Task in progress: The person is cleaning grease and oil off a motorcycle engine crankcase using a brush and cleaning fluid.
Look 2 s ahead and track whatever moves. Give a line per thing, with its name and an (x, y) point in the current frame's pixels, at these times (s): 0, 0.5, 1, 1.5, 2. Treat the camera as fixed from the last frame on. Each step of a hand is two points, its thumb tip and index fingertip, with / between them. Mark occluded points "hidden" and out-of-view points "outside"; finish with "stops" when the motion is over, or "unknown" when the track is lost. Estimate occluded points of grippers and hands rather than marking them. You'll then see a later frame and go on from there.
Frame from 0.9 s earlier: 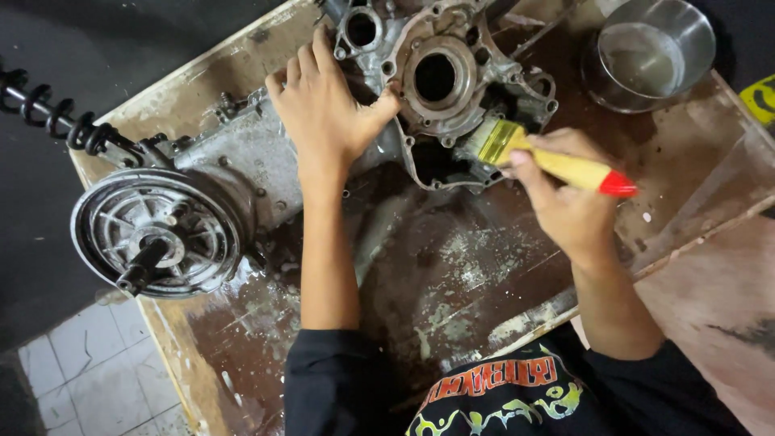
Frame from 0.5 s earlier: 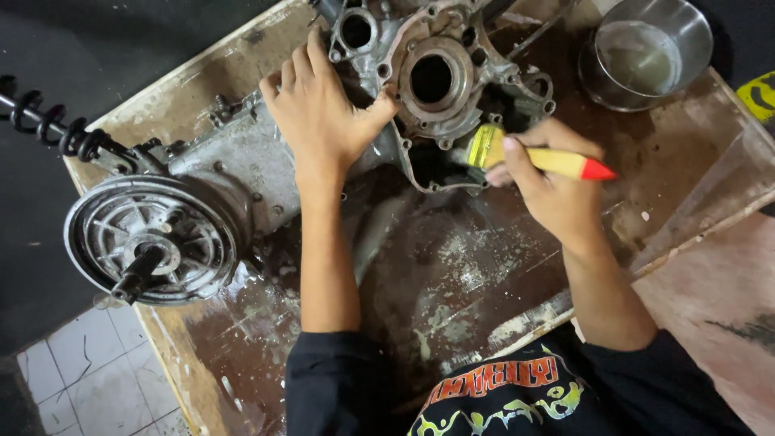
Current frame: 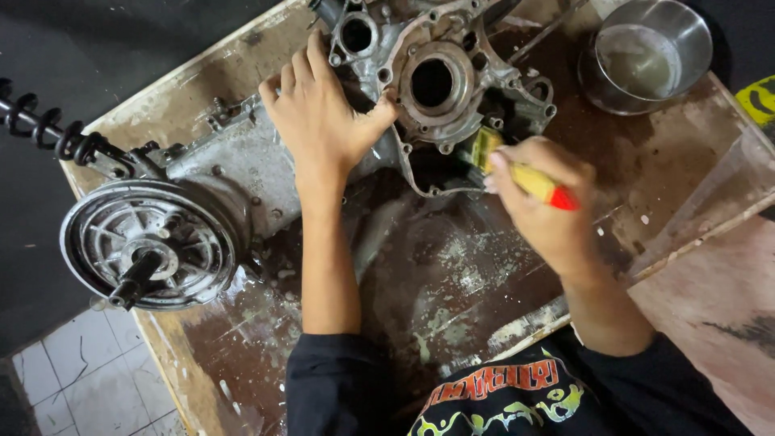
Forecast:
yellow paintbrush with red tip: (518, 173) (490, 177) (557, 181) (516, 208) (469, 199)
right hand: (490, 155)/(496, 166) (474, 158)/(483, 168) (530, 162)/(537, 165) (483, 201)/(488, 188) (454, 214)/(436, 185)

